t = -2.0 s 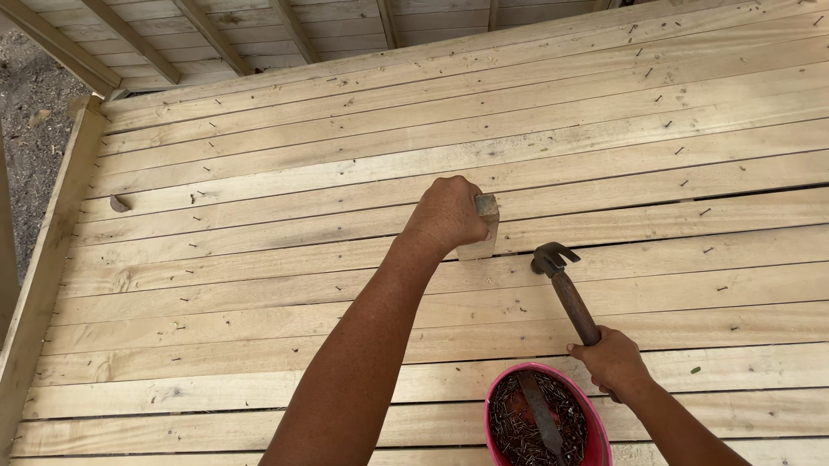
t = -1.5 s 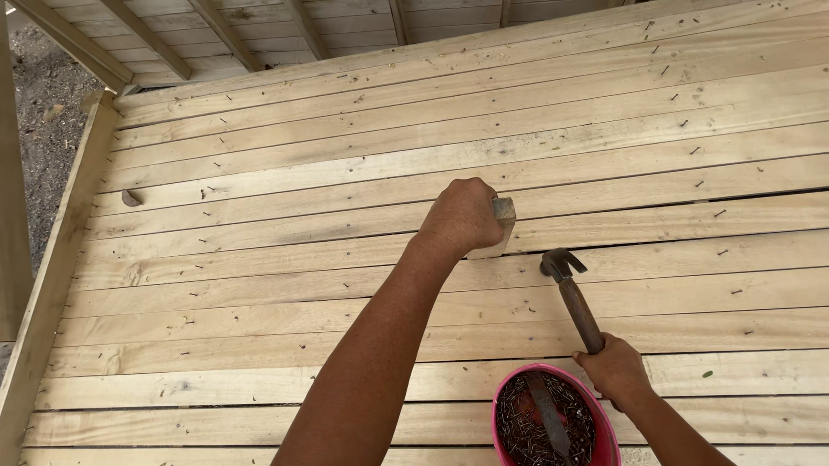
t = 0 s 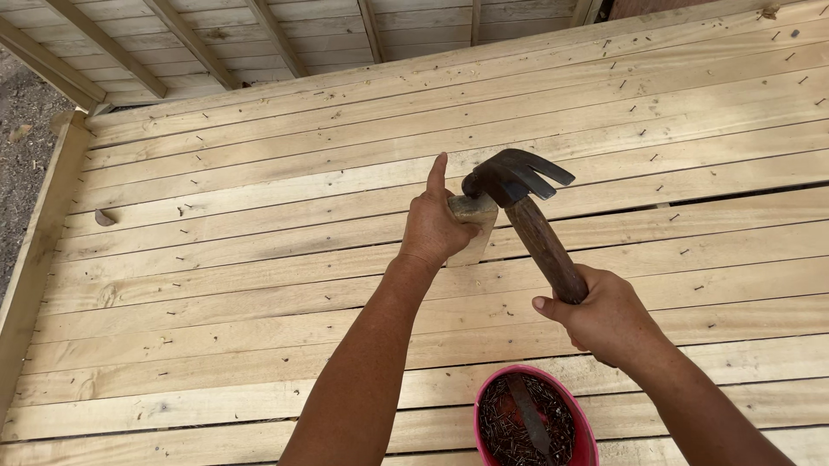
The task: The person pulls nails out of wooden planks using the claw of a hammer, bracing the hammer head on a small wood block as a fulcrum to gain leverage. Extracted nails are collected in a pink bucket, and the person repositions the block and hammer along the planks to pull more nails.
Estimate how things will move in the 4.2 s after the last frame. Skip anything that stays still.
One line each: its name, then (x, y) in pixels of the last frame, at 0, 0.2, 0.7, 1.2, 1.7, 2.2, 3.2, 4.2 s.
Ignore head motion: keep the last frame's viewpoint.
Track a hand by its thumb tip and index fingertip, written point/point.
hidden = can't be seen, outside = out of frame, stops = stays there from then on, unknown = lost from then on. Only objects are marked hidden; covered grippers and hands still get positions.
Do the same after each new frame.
claw hammer with wooden handle: (532, 227) (557, 210) (566, 255) (559, 287) (559, 294) (564, 219) (553, 304) (510, 317)
wooden wedge block: (475, 227) (475, 226) (476, 234) (489, 226) (463, 243) (472, 233) (489, 231) (489, 224)
left hand: (480, 232)/(441, 150) (481, 237)/(441, 154) (460, 229)/(467, 189) (481, 229)/(472, 215) (445, 255)/(449, 229) (484, 247)/(445, 162) (479, 243)/(476, 215) (480, 220)/(478, 208)
right hand: (532, 302)/(553, 308) (531, 292)/(553, 301) (556, 317)/(572, 328) (550, 342)/(565, 349) (550, 347)/(565, 356) (532, 304)/(552, 315) (592, 346)/(608, 343) (562, 305)/(555, 307)

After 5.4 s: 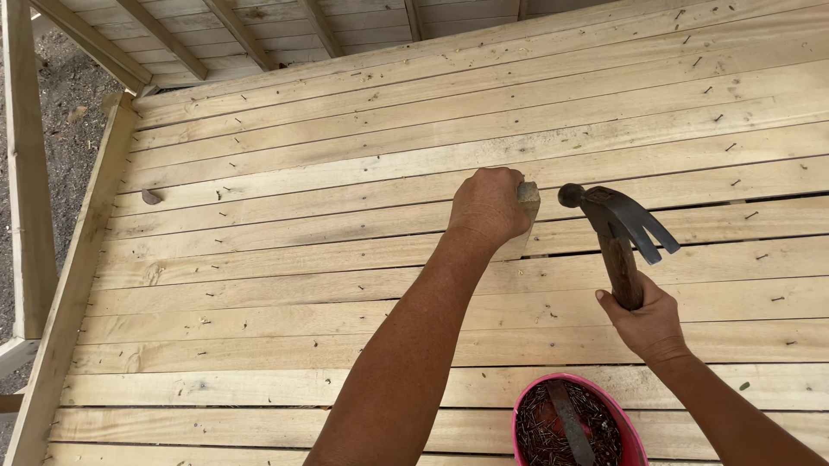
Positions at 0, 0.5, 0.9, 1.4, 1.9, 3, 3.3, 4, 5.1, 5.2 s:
claw hammer with wooden handle: (617, 249) (580, 258) (614, 284) (611, 282) (610, 286) (605, 295) stops
wooden wedge block: (525, 216) (520, 215) (539, 229) (504, 230) (462, 229) (504, 253) (511, 253) (509, 257) (491, 197) (496, 196)
left hand: (522, 214)/(516, 196) (515, 220)/(513, 196) (530, 248)/(531, 226) (509, 240)/(511, 219) (445, 236)/(441, 203) (495, 269)/(497, 226) (501, 266)/(509, 227) (501, 276)/(507, 239) (487, 219)/(486, 187) (489, 216)/(489, 184)
right hand: (599, 300)/(610, 291) (590, 298)/(598, 285) (625, 341)/(632, 331) (628, 340)/(630, 329) (628, 343)/(629, 335) (617, 354)/(625, 338) (616, 353)/(626, 337) (608, 351)/(621, 343) stops

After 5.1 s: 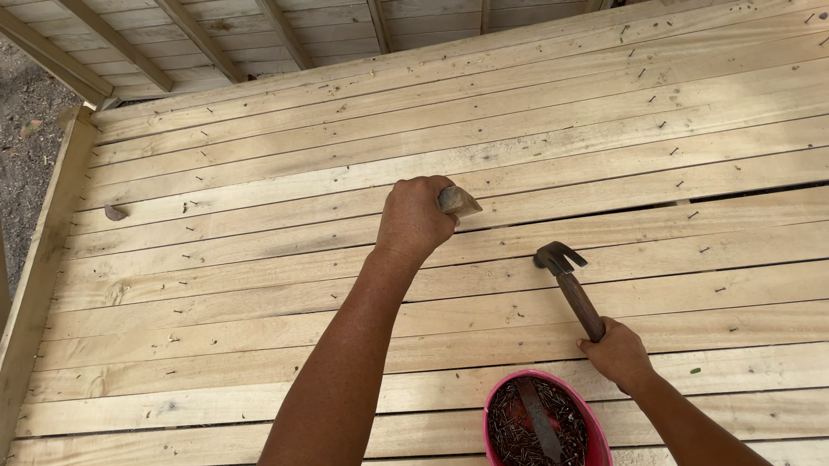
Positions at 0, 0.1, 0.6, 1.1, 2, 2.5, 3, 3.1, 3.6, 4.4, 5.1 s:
claw hammer with wooden handle: (574, 293) (573, 292) (573, 290) (572, 287) (572, 289) (572, 288) (571, 288) (572, 287) (566, 283) (541, 238) (578, 259)
wooden wedge block: (459, 203) (463, 202) (477, 229) (515, 249) (505, 249) (500, 252) (500, 267) (502, 269) (483, 242) (477, 235) (499, 248)
left hand: (456, 224)/(453, 193) (457, 221)/(456, 190) (470, 245)/(468, 207) (489, 265)/(502, 246) (481, 273)/(481, 257) (474, 274)/(471, 264) (476, 292)/(475, 280) (476, 291)/(476, 278) (467, 263)/(470, 234) (485, 250)/(439, 165) (496, 266)/(477, 247)
right hand: (578, 343)/(592, 338) (577, 341)/(591, 336) (576, 341)/(590, 336) (574, 338)/(590, 334) (575, 340)/(591, 336) (575, 339)/(590, 333) (573, 340)/(590, 335) (574, 339)/(590, 335) (569, 333)/(587, 334) (540, 312)/(561, 306) (573, 321)/(590, 326)

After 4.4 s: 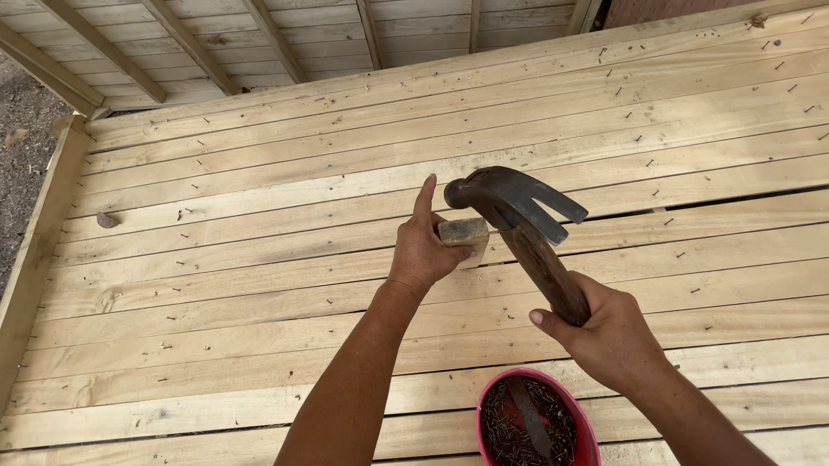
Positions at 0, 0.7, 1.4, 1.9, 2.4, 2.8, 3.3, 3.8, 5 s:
claw hammer with wooden handle: (528, 243) (564, 264) (547, 283) (552, 289) (551, 289) (551, 292) (557, 302) (558, 295) (551, 285)
wooden wedge block: (468, 241) (489, 254) (496, 260) (474, 276) (474, 305) (483, 247) (456, 264) (487, 274) (456, 321)
left hand: (475, 255)/(431, 174) (486, 271)/(468, 253) (489, 278)/(478, 273) (496, 316)/(491, 302) (486, 367)/(485, 318) (487, 272)/(470, 253) (445, 294)/(450, 261) (468, 290)/(474, 281) (450, 388)/(457, 342)
right hand: (528, 314)/(548, 308) (560, 325)/(577, 330) (547, 337)/(566, 336) (549, 338)/(570, 338) (554, 341)/(572, 339) (554, 343)/(571, 341) (556, 352)/(574, 347) (554, 339)/(572, 340) (548, 335)/(566, 333)

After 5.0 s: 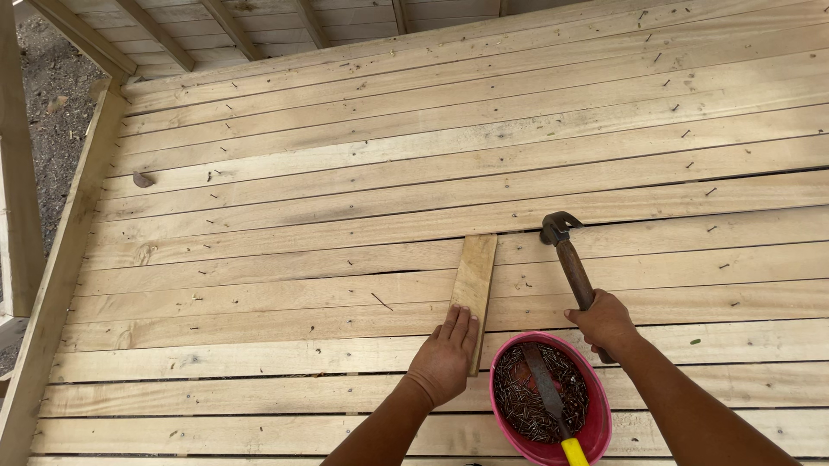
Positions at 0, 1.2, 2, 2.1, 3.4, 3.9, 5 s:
claw hammer with wooden handle: (571, 263) (568, 266) (556, 214) (533, 233) (567, 221) (576, 269) (551, 197)
wooden wedge block: (473, 293) (529, 250) (477, 209) (478, 214) (487, 218) (498, 209) (485, 206)
left hand: (463, 357)/(472, 313) (504, 270)/(507, 260) (488, 222)/(442, 149) (491, 224)/(443, 152) (492, 236)/(462, 158) (494, 221)/(485, 201) (495, 213)/(433, 143)
right hand: (565, 312)/(583, 311) (562, 315)/(580, 315) (546, 281)/(566, 285) (547, 300)/(568, 301) (559, 290)/(575, 287) (571, 320)/(590, 320) (549, 271)/(567, 263)

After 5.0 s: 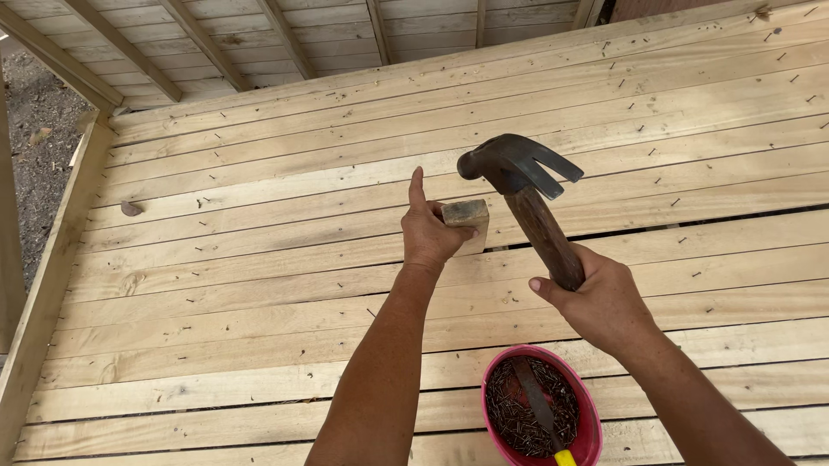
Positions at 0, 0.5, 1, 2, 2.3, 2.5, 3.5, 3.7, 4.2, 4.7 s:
claw hammer with wooden handle: (532, 214) (537, 210) (565, 218) (545, 239) (534, 253) (536, 229) (553, 268) (562, 284) stops
wooden wedge block: (470, 224) (472, 224) (481, 227) (481, 216) (481, 215) (477, 216) (481, 220) (491, 224) (428, 239) (451, 235)
left hand: (480, 231)/(418, 166) (482, 237)/(428, 172) (468, 243)/(461, 204) (479, 220)/(469, 196) (475, 220)/(466, 195) (474, 212)/(463, 192) (473, 221)/(467, 199) (484, 240)/(480, 216) (408, 248)/(400, 220) (436, 246)/(438, 222)
right hand: (534, 285)/(551, 276) (534, 283)/(549, 274) (555, 280)/(569, 280) (536, 287)/(550, 285) (531, 299)/(544, 294) (535, 275)/(550, 272) (559, 315)/(567, 312) (574, 334)/(580, 332) stops

